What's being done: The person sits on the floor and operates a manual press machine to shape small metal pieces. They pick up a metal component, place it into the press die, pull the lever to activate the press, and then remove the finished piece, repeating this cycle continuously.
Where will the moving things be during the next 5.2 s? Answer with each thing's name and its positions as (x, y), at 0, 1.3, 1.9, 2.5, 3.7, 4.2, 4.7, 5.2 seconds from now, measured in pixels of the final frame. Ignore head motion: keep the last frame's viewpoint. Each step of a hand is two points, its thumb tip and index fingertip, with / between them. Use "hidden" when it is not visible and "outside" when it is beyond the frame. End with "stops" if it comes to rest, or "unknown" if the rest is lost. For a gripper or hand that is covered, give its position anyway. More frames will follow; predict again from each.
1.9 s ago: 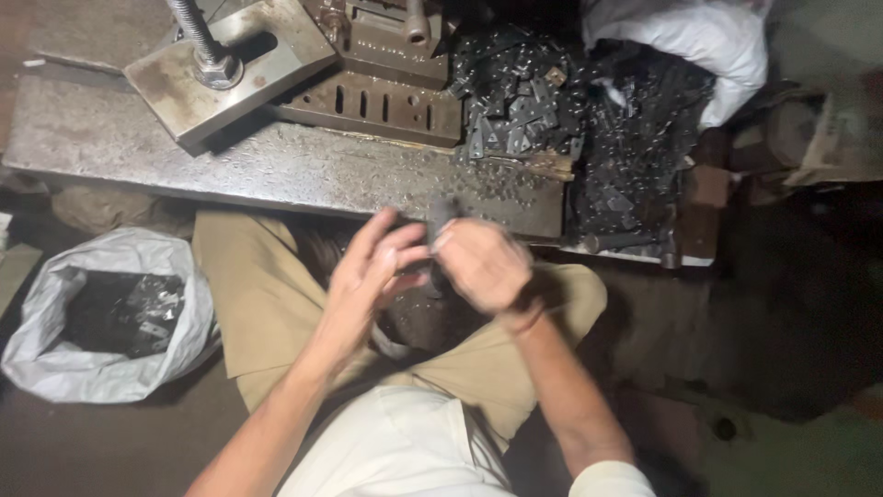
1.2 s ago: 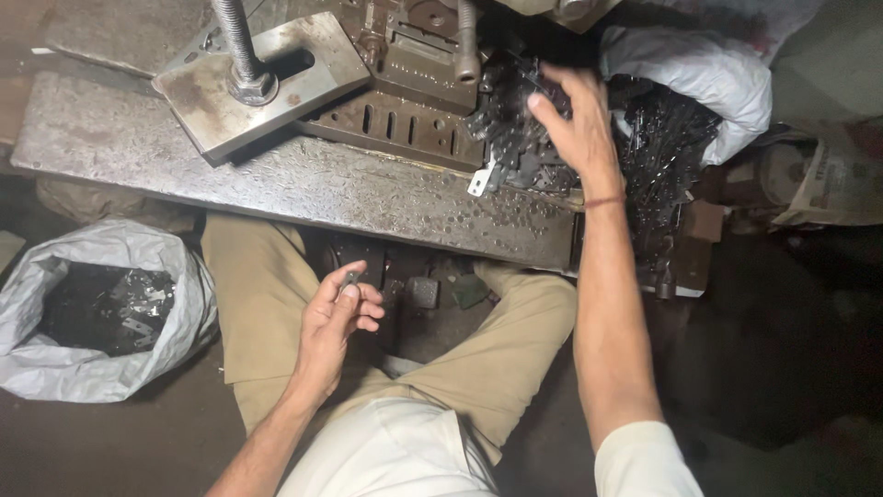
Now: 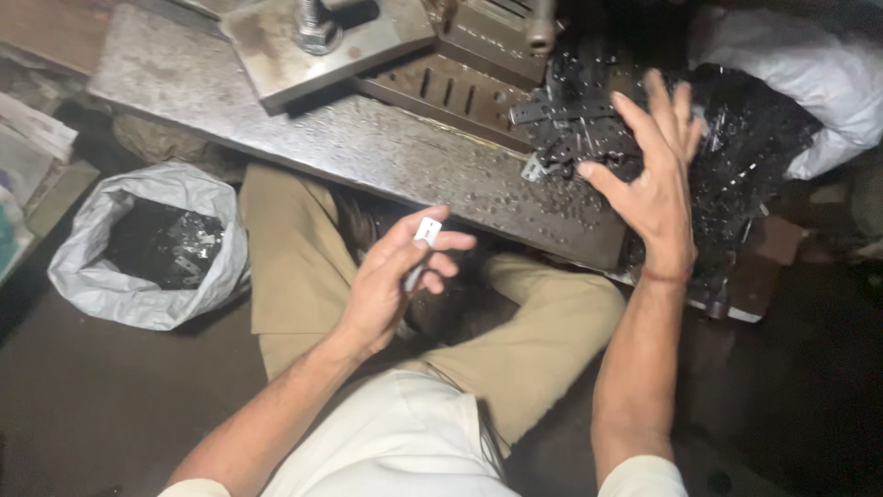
small perforated metal strip: (422, 248) (561, 12) (429, 55) hidden hidden hidden hidden hidden
small perforated metal strip: hidden hidden (504, 74) (500, 14) outside (457, 74) (380, 181) (166, 228)
left hand: (419, 241)/(443, 214) (401, 95)/(389, 48) (391, 93)/(381, 55) (448, 92)/(464, 47) (457, 78)/(472, 20) (403, 131)/(436, 81) (349, 198)/(357, 186) (150, 245)/(141, 236)
right hand: (582, 172)/(617, 99) (559, 24)/(566, 9) (524, 91)/(523, 78) (535, 48)/(557, 39) (508, 6)/(537, 16) (573, 235)/(591, 229) (614, 165)/(623, 139) (602, 108)/(594, 94)

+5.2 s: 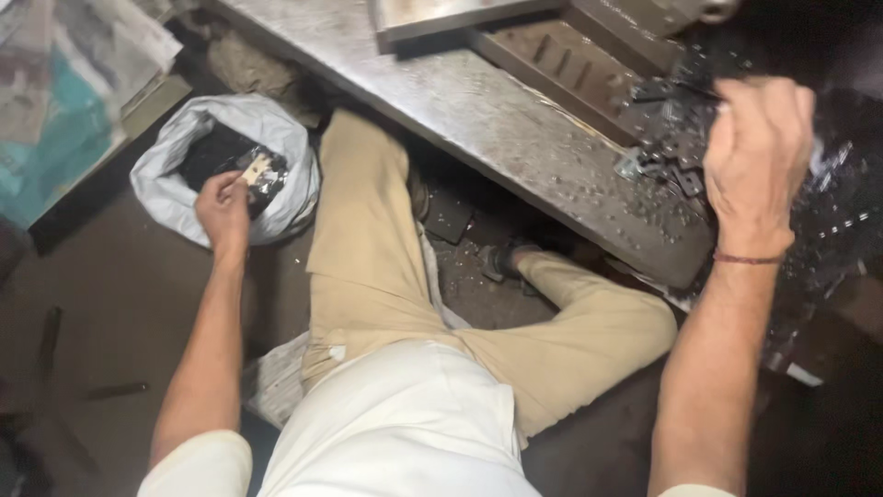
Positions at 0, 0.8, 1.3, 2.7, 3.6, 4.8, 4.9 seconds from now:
small perforated metal strip: hidden (562, 204) (713, 33) outside (605, 29) hidden hidden
small perforated metal strip: hidden hidden hidden (652, 11) (638, 34) (627, 10) outside
left hand: (239, 182)/(233, 173) (558, 201)/(560, 197) (592, 79)/(611, 43) (570, 66)/(591, 29) (587, 83)/(611, 33) (559, 88)/(614, 17) (552, 88)/(600, 30)
right hand: (731, 117)/(726, 100) (562, 232)/(568, 217) (706, 49)/(728, 21) (680, 40)/(691, 52) (672, 87)/(706, 74) (690, 85)/(723, 77) (702, 152)/(741, 148)

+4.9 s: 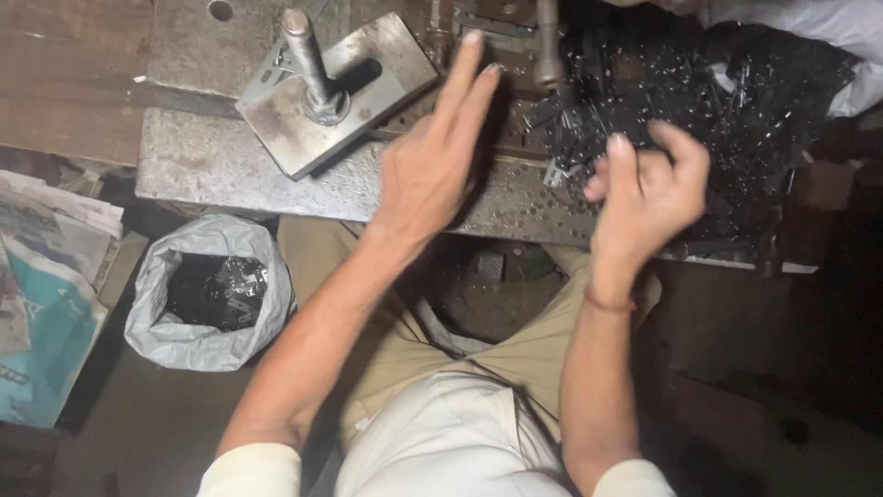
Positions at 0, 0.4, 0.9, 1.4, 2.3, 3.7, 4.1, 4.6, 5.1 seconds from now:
small perforated metal strip: (499, 30) (477, 117) (294, 287) hidden hidden hidden hidden hidden hidden
small perforated metal strip: hidden hidden hidden (634, 123) (502, 242) (476, 45) (446, 106) hidden hidden
small perforated metal strip: hidden hidden hidden hidden hidden (506, 43) (519, 105) (500, 27) (486, 25)
left hand: (460, 134)/(479, 79) (452, 168)/(480, 130) (295, 284)/(293, 275) (230, 295)/(221, 287) (492, 244)/(489, 235) (438, 144)/(423, 113) (458, 149)/(453, 117) (482, 122)/(488, 87) (474, 127)/(478, 90)
right hand: (617, 143)/(651, 130) (601, 241)/(618, 229) (585, 182)/(583, 158) (659, 125)/(671, 112) (510, 264)/(506, 248) (533, 65)/(540, 59) (548, 117)/(558, 93) (529, 42)/(555, 39) (514, 28)/(541, 30)

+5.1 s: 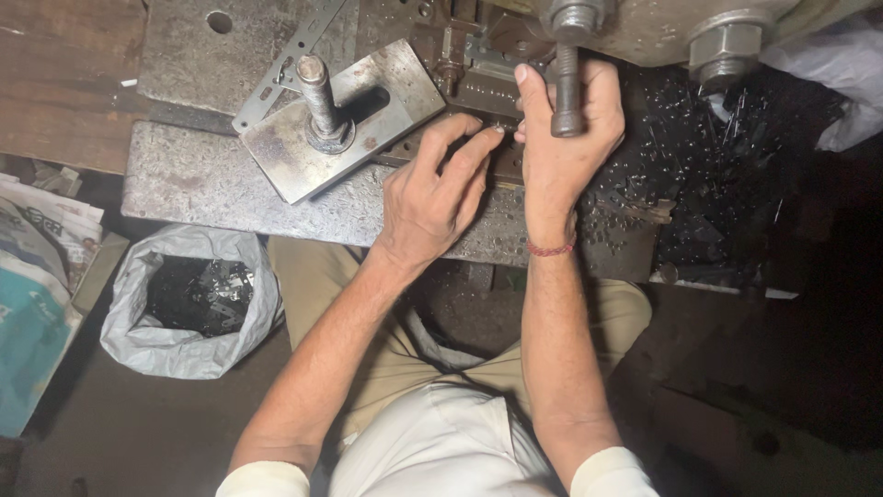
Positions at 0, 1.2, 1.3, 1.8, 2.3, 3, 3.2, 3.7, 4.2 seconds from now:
small perforated metal strip: (497, 64) (218, 289) (205, 299) hidden hidden hidden hidden hidden hidden
small perforated metal strip: hidden hidden hidden (577, 179) (466, 277) (576, 137) (581, 72) (495, 65) (495, 65)
small perforated metal strip: hidden hidden hidden hidden hidden hidden hidden (561, 143) (510, 100)
left hand: (481, 163)/(490, 131) (217, 293)/(206, 281) (184, 296)/(180, 288) (209, 308)/(175, 302) (475, 279)/(477, 256) (460, 193)/(442, 148) (450, 183)/(437, 145) (438, 181)/(423, 149) (438, 177)/(423, 147)
right hand: (525, 69)/(551, 73) (584, 161)/(584, 145) (574, 161)/(574, 144) (580, 166)/(595, 149) (483, 291)/(480, 273) (569, 164)/(585, 133) (576, 78)/(585, 54) (570, 140)/(580, 117) (535, 119)/(536, 101)

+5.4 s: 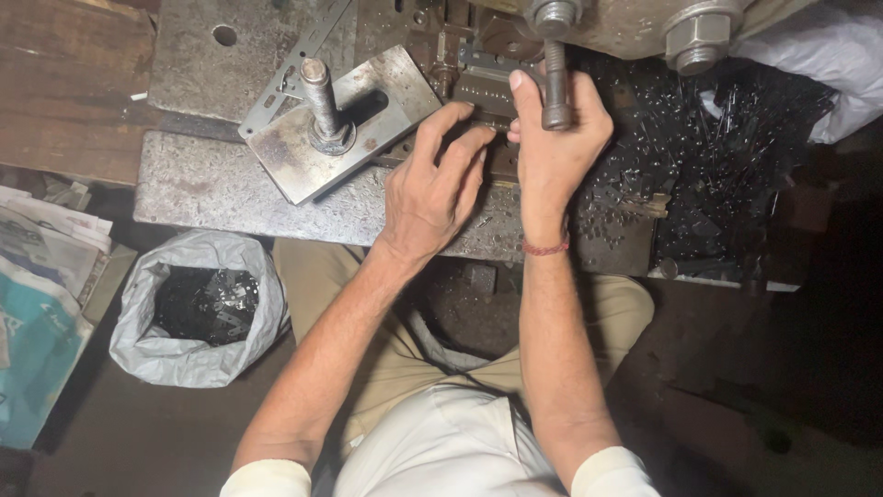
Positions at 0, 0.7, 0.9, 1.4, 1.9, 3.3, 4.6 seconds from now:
small perforated metal strip: (494, 65) (506, 66) (496, 96) (474, 163) (455, 221) hidden hidden
small perforated metal strip: hidden hidden hidden hidden (620, 175) (559, 98) (462, 101)
left hand: (480, 157)/(483, 129) (450, 157)/(454, 142) (470, 209)/(478, 171) (485, 264)/(483, 219) (455, 253)/(453, 240) (456, 158)/(448, 122) (449, 149)/(445, 113)
right hand: (519, 75)/(535, 79) (518, 103)/(532, 113) (574, 190)/(584, 199) (591, 196)/(603, 168) (648, 167)/(659, 154) (560, 134)/(569, 96) (532, 151)/(527, 128)

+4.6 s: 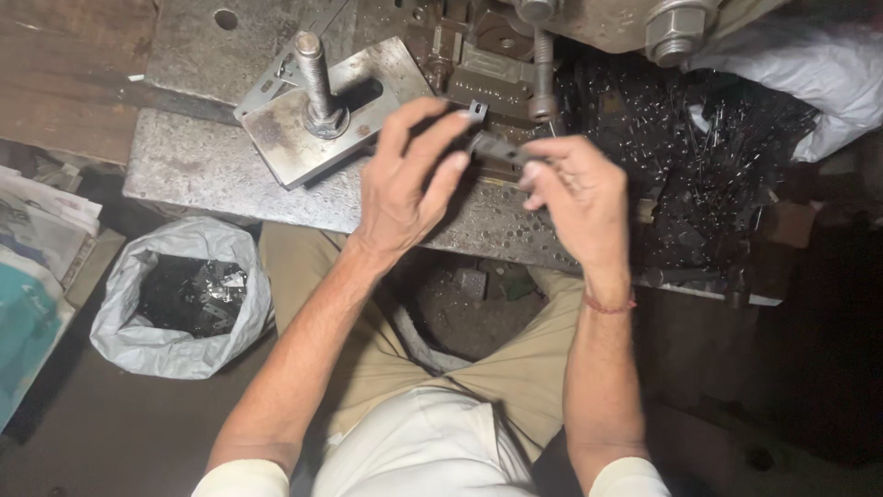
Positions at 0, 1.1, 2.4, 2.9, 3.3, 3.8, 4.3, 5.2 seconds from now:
small perforated metal strip: (499, 149) (490, 69) (456, 206) hidden hidden hidden hidden hidden
small perforated metal strip: hidden hidden hidden hidden (640, 178) (484, 289) (479, 286) hidden
left hand: (459, 159)/(457, 126) (478, 148)/(483, 113) (448, 250)/(452, 238) (236, 323)/(232, 316) (253, 306)/(227, 285) (482, 301)/(489, 275) (487, 301)/(488, 294) (450, 157)/(444, 125)
right hand: (536, 164)/(532, 143) (515, 79)/(529, 85) (586, 202)/(596, 174) (604, 188)/(605, 169) (672, 186)/(667, 176) (516, 318)/(516, 304) (495, 304)/(489, 297) (560, 102)/(567, 71)

